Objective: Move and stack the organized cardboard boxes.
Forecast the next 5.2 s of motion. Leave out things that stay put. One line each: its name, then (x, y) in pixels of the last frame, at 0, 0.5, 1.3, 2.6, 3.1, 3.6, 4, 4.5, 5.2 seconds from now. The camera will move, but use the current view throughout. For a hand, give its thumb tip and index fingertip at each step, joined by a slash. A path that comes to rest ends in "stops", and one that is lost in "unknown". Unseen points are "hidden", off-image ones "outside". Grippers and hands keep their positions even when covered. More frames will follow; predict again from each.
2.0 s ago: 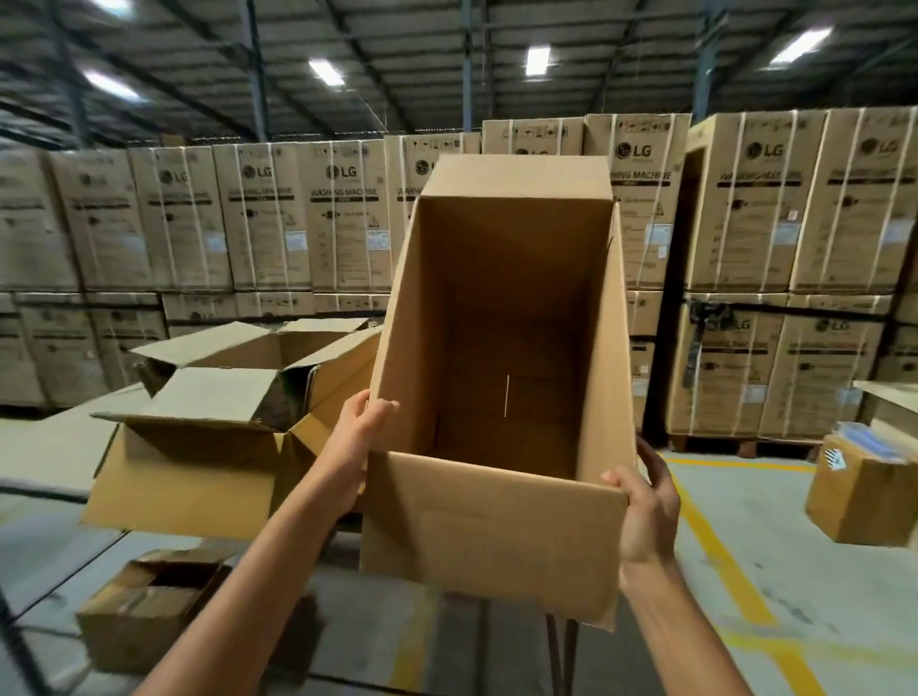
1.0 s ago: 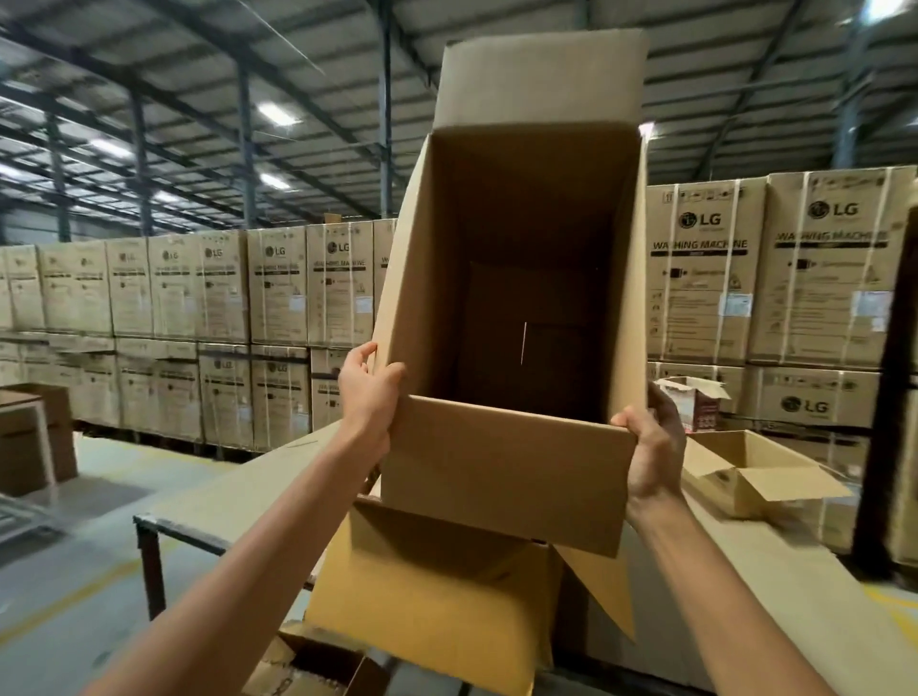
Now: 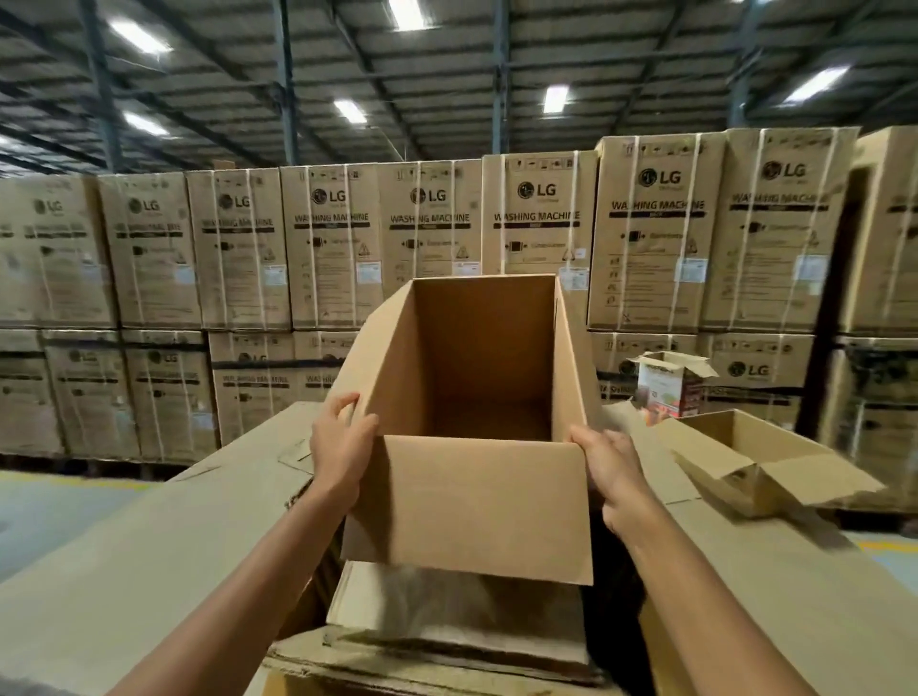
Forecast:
large brown cardboard box: (473, 409) (464, 395) (480, 477) (470, 446) stops
left hand: (374, 419)/(363, 393) (370, 382)/(376, 368) (444, 445)/(435, 444) outside unknown
right hand: (562, 429)/(580, 434) (563, 396)/(610, 393) (504, 462)/(534, 452) outside unknown

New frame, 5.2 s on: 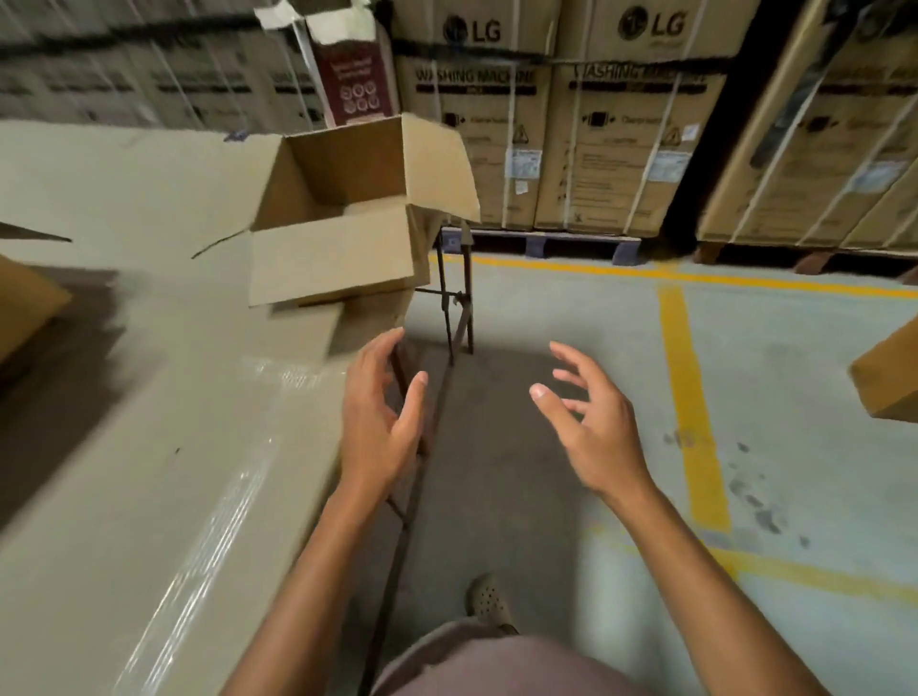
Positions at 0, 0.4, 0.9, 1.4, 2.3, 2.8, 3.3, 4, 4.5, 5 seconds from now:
medium brown cardboard box: (356, 208) (356, 208) (365, 210) (342, 230) (223, 269) (228, 440) outside outside outside hidden
left hand: (420, 373)/(405, 334) (335, 197)/(324, 169) (282, 206)/(227, 209) (261, 252)/(268, 259) (181, 349)/(164, 371) (268, 542)/(199, 658) outside outside unknown
right hand: (537, 386)/(550, 342) (465, 163)/(463, 144) (398, 160)/(438, 155) (377, 158)/(394, 169) (293, 201)/(270, 218) (303, 325)/(279, 355) outside outside unknown

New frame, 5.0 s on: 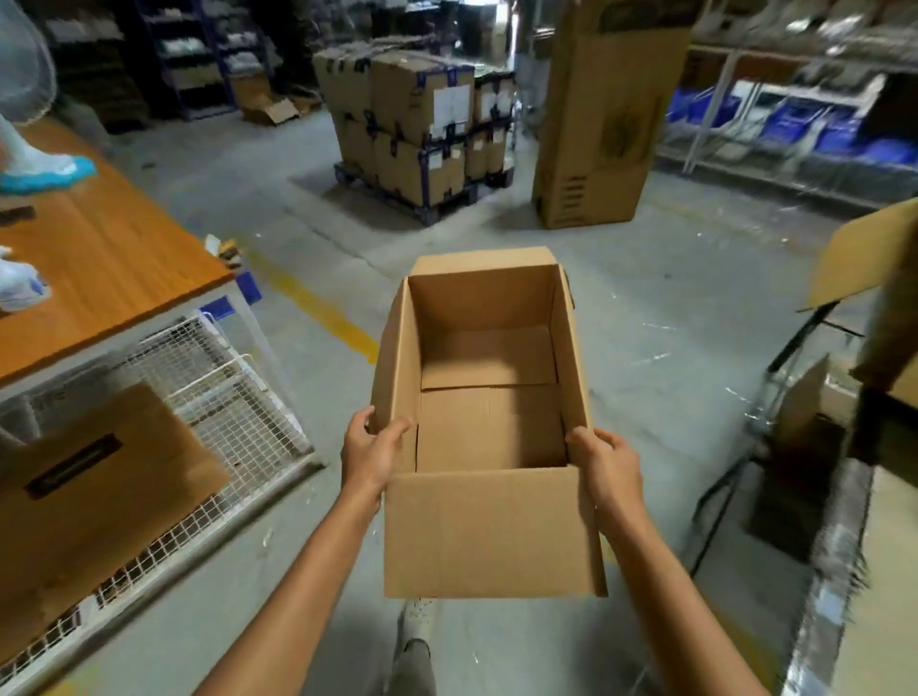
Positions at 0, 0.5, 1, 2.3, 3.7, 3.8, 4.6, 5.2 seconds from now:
medium brown cardboard box: (488, 416) (615, 267) (891, 48) outside outside outside outside outside
left hand: (410, 415)/(381, 410) (546, 238)/(532, 233) (771, 50)/(745, 28) outside outside outside outside outside
right hand: (568, 431)/(573, 438) (680, 285)/(708, 300) outside outside outside outside outside outside

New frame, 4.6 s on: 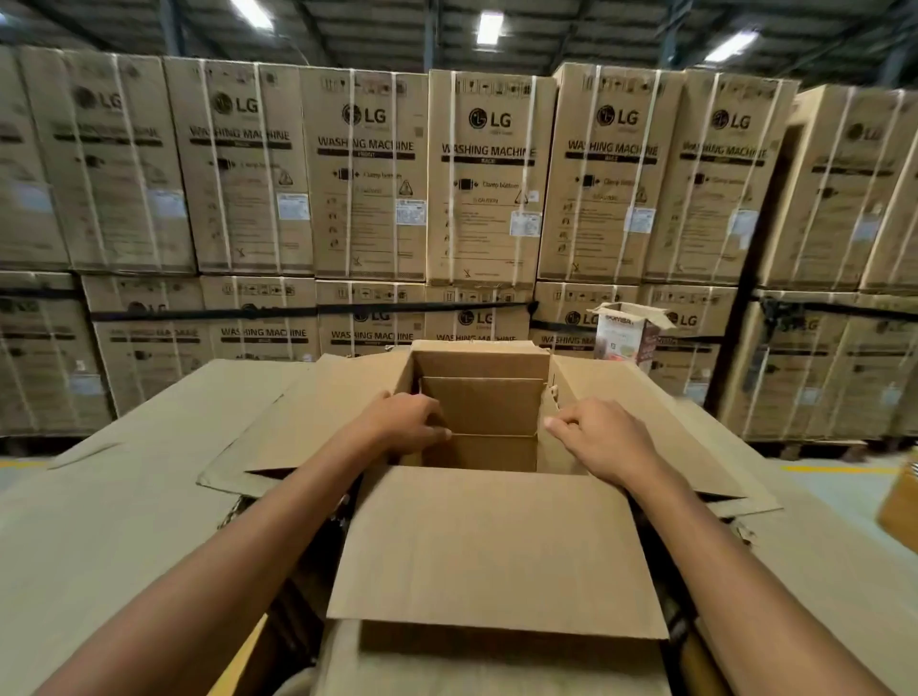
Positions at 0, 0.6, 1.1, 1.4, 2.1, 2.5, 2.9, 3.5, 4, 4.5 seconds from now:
left hand: (450, 430)/(442, 419) (494, 396)/(488, 344) outside outside outside outside outside outside (857, 418)/(830, 410) (777, 376)/(759, 369)
right hand: (549, 419)/(572, 452) (571, 419)/(601, 353) outside outside outside outside outside outside (885, 419)/(871, 413) (779, 375)/(766, 371)

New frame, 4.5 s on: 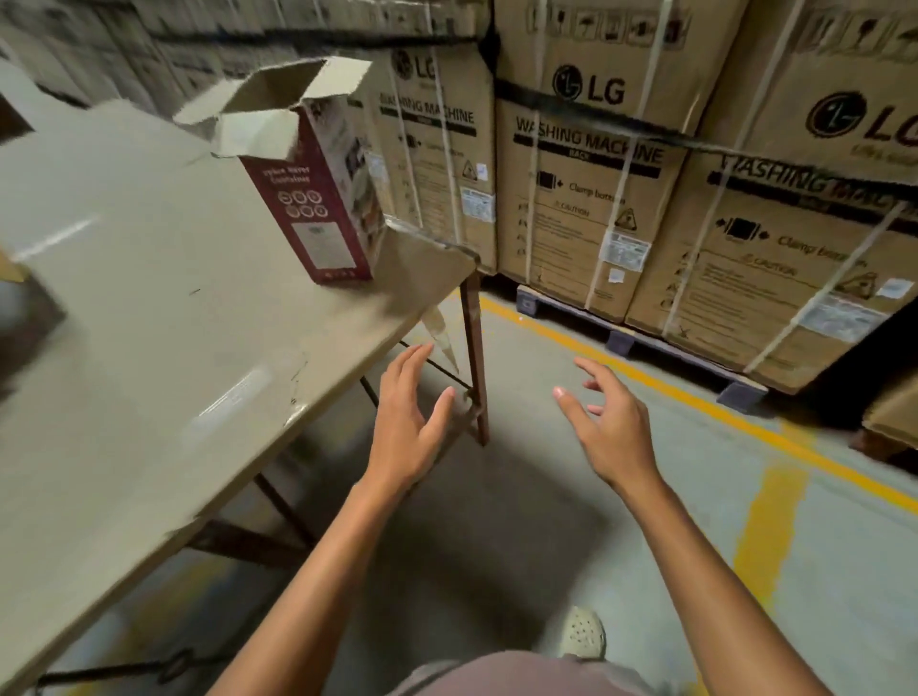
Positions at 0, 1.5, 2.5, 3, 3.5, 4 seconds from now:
small maroon printed carton: (306, 179) (300, 176) (301, 233) (128, 546) outside outside
left hand: (452, 384)/(433, 343) (239, 116)/(251, 126) (283, 235)/(228, 217) (154, 598)/outside outside unknown
right hand: (559, 387)/(575, 357) (297, 90)/(290, 68) (352, 171)/(330, 163) (205, 440)/(134, 431) outside outside

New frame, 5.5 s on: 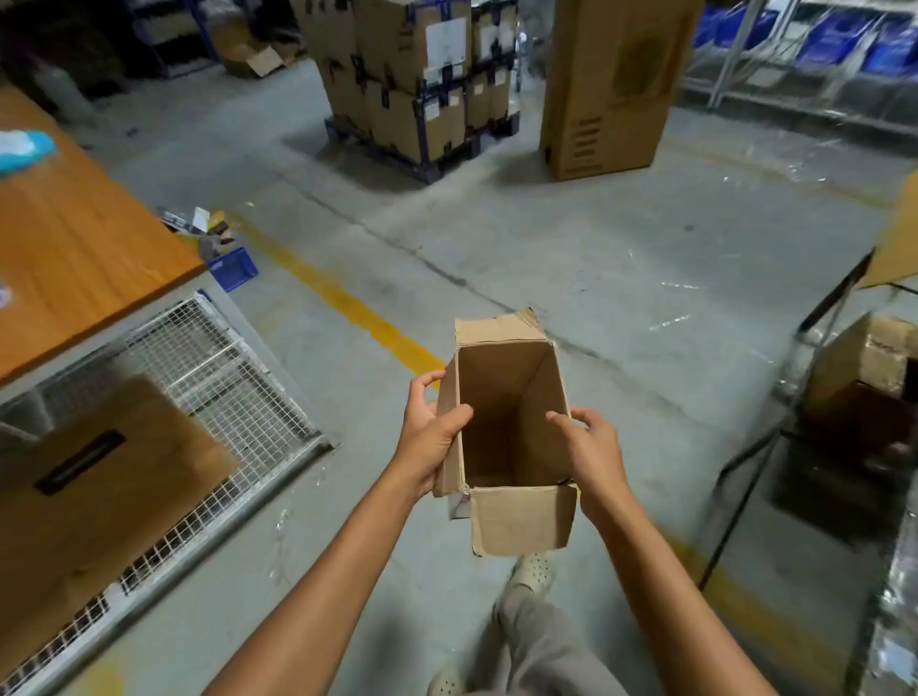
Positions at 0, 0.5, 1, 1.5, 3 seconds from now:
small maroon printed carton: (509, 428) (634, 250) (755, 126) outside outside
left hand: (475, 409)/(450, 374) (604, 233)/(589, 206) (729, 105)/(733, 78) outside outside
right hand: (545, 409)/(549, 416) (675, 242)/(681, 245) (798, 125)/(810, 122) outside outside

